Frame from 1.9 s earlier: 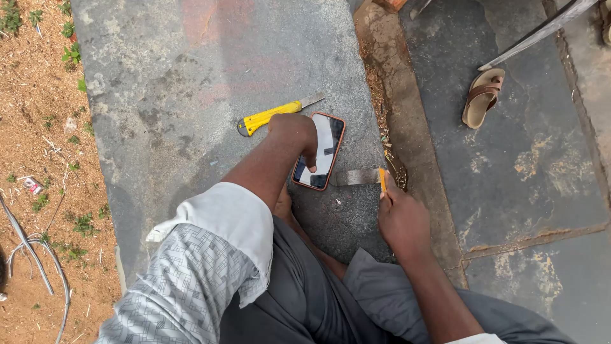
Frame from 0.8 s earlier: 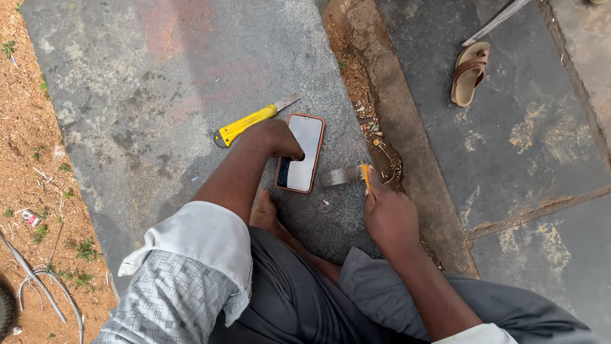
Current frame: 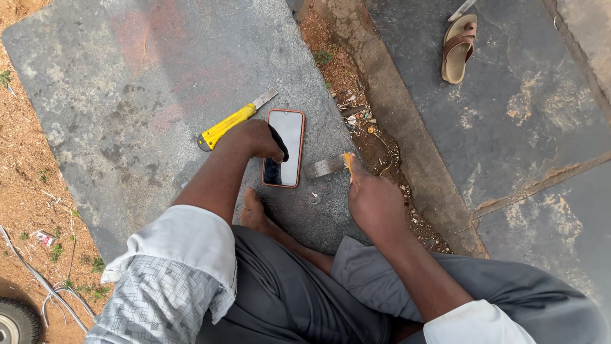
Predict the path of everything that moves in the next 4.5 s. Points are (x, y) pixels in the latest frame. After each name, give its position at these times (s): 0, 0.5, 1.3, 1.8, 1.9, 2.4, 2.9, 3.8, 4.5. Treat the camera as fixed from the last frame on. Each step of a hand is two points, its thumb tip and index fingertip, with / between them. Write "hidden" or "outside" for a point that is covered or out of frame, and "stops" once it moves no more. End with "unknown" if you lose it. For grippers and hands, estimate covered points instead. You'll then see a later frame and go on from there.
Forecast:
smartphone in orange case: (284, 148) (284, 148) (284, 148) (284, 148) (284, 148) (284, 148) (293, 148) (277, 124) (286, 129)
left hand: (279, 165)/(265, 149) (277, 171)/(264, 151) (294, 140)/(260, 151) (255, 147)/(257, 143) (258, 142)/(260, 138) (270, 171)/(256, 162) (319, 136)/(284, 99) (298, 111)/(260, 76) (294, 100)/(287, 91)

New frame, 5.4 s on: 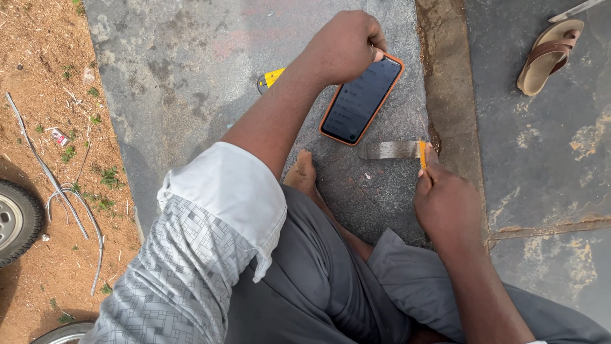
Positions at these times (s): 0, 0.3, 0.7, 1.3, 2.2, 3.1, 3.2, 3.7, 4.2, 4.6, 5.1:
left hand: (383, 52)/(379, 48) (381, 73)/(381, 51) (378, 62)/(377, 48) (371, 77)/(381, 49) (383, 46)/(375, 54) (349, 98)/(378, 52) (359, 103)/(379, 52) (345, 88)/(369, 58) (355, 74)/(367, 58) (354, 79)/(370, 61) (350, 89)/(369, 62)

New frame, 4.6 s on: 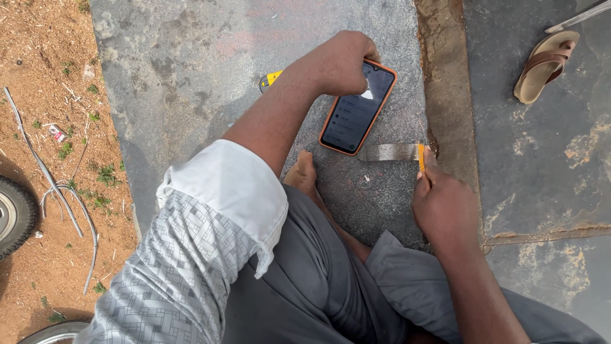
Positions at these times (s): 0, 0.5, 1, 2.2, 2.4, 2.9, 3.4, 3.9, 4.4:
left hand: (353, 82)/(370, 65) (349, 92)/(369, 66) (371, 95)/(370, 63) (351, 80)/(372, 62) (353, 73)/(373, 60) (357, 66)/(373, 58) (360, 80)/(375, 61) (372, 93)/(378, 60) (365, 69)/(375, 61)

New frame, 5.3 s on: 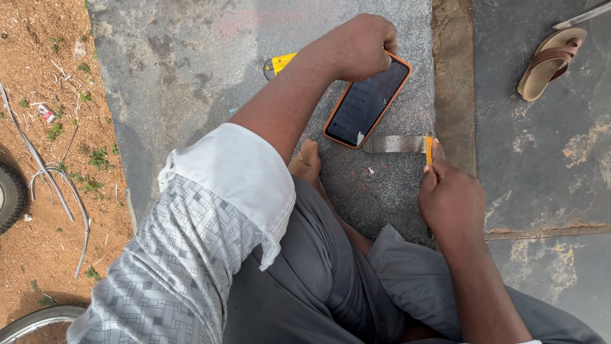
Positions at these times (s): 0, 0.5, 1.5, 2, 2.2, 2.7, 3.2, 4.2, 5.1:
smartphone in orange case: (368, 98) (368, 99) (366, 101) (348, 102) (338, 87) (334, 87) (350, 88) (356, 80) (356, 80)
small saw blade with orange-yellow grip: (430, 152) (429, 153) (428, 154) (425, 156) stops
left hand: (383, 62)/(382, 56) (375, 79)/(385, 57) (406, 78)/(379, 60) (357, 47)/(352, 49) (338, 31)/(332, 41) (335, 32)/(287, 33) (350, 52)/(306, 51) (316, 109)/(325, 30) (332, 110)/(325, 25)
right hand: (429, 169)/(436, 144) (428, 169)/(436, 143) (427, 170)/(434, 145) (424, 174)/(430, 146) (423, 174)/(427, 147) stops

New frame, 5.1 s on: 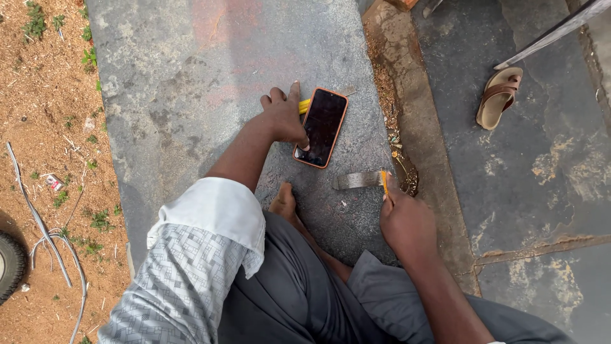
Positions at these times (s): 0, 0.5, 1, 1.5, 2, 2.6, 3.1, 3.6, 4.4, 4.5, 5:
left hand: (305, 151)/(292, 83) (380, 177)/(370, 160) (375, 183)/(365, 168) (373, 178)/(369, 171) (376, 175)/(369, 162) (376, 183)/(367, 160) (374, 172)/(369, 163) (372, 170)/(368, 165) stops
right hand: (387, 200)/(389, 177) (393, 196)/(393, 175) (389, 200)/(398, 175) (390, 194)/(398, 168) (391, 202)/(395, 177) (390, 202)/(394, 176) (387, 203)/(391, 174) (390, 199)/(393, 172) (387, 199)/(394, 174) (384, 205)/(390, 181) (387, 201)/(390, 178)

